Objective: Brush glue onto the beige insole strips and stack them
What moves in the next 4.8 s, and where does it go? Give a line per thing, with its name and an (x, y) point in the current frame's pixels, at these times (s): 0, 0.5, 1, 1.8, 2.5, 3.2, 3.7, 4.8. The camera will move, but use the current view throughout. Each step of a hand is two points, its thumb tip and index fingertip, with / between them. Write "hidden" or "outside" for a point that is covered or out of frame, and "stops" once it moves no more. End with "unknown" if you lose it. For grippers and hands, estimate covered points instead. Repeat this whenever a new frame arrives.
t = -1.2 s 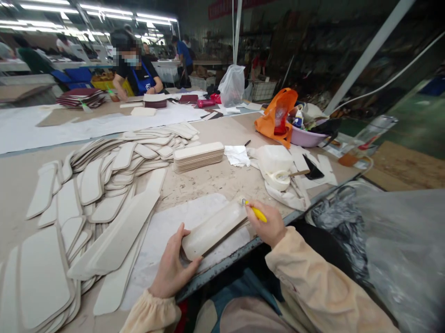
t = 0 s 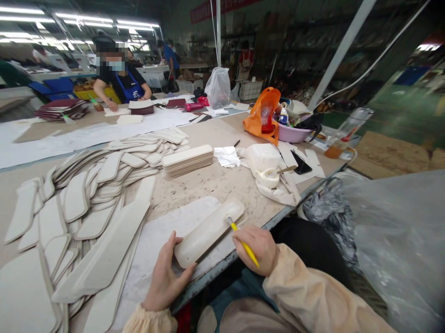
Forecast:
yellow-handled glue brush: (241, 240) (229, 257) (241, 228) (237, 230) (219, 250) (207, 253) (251, 219) (259, 220)
left hand: (191, 260)/(174, 233) (190, 262)/(174, 234) (190, 261)/(175, 234) (190, 261)/(175, 234) (192, 265)/(174, 234) (192, 265)/(171, 233) (191, 265)/(174, 234) (115, 255)/(113, 259)
right hand: (237, 242)/(232, 242) (224, 260)/(219, 261) (237, 229)/(233, 229) (233, 231)/(230, 231) (211, 249)/(211, 256) (203, 254)/(199, 257) (246, 217)/(243, 218) (256, 221)/(251, 219)

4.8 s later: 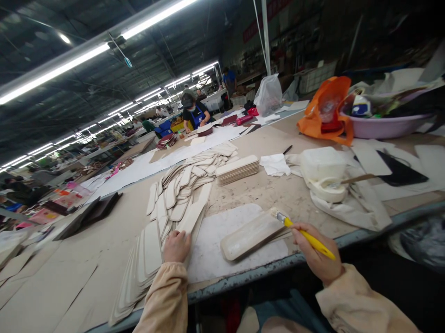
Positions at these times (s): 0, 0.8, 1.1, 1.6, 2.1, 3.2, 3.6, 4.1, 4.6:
yellow-handled glue brush: (301, 233) (303, 235) (306, 235) (290, 226) (291, 205) (292, 210) (267, 233) (296, 211) (295, 214)
large beige insole strip: (189, 222) (185, 255) (193, 307) (240, 256) (252, 223) (254, 232) (261, 231) (259, 232) (263, 222)
left hand: (188, 234)/(187, 236) (167, 277)/(169, 279) (173, 313)/(172, 319) (206, 250)/(204, 258) (227, 231)/(226, 227) (231, 240)/(227, 237) (232, 240)/(227, 237) (231, 236)/(223, 229) (235, 212)/(226, 201)
right hand: (296, 233)/(292, 230) (296, 234)/(293, 230) (298, 235)/(295, 232) (288, 231)/(283, 224) (280, 210)/(287, 207) (285, 217)/(285, 214) (260, 242)/(263, 238) (288, 215)/(290, 214) (284, 224)/(291, 217)

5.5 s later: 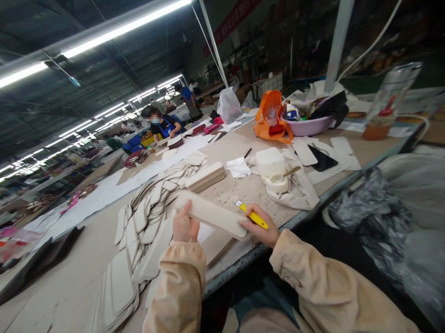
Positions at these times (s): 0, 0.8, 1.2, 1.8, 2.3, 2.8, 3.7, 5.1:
yellow-handled glue brush: (251, 215) (251, 218) (251, 218) (248, 218) (246, 217) (246, 221) (243, 229) (243, 221)
large beige insole strip: (212, 215) (213, 218) (213, 219) (213, 219) (229, 224) (209, 219) (202, 230) (115, 289)
smaller beige insole strip: (212, 216) (213, 218) (213, 219) (213, 219) (229, 224) (209, 219) (202, 230) (115, 289)
left hand: (190, 201)/(186, 195) (191, 198)/(187, 195) (183, 198)/(182, 195) (207, 208)/(206, 206) (227, 215)/(227, 212) (201, 209)/(201, 207) (165, 210)/(167, 208) (107, 268)/(103, 269)
right hand: (242, 223)/(248, 218) (240, 226)/(247, 220) (240, 225)/(249, 220) (239, 226)/(248, 220) (236, 224)/(244, 219) (237, 234)/(245, 225) (233, 239)/(243, 231) (238, 224)/(242, 223)

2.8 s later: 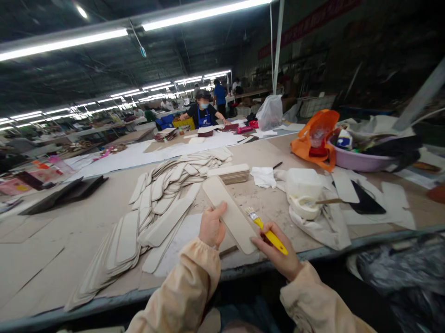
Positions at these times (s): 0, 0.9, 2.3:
large beige insole strip: (230, 215) (221, 222) (122, 241)
smaller beige insole strip: (230, 215) (221, 222) (122, 241)
left hand: (228, 202)/(226, 200) (195, 190)/(195, 189) (122, 220)/(118, 219)
right hand: (254, 241)/(264, 235) (250, 244)/(260, 240) (256, 231)/(258, 231)

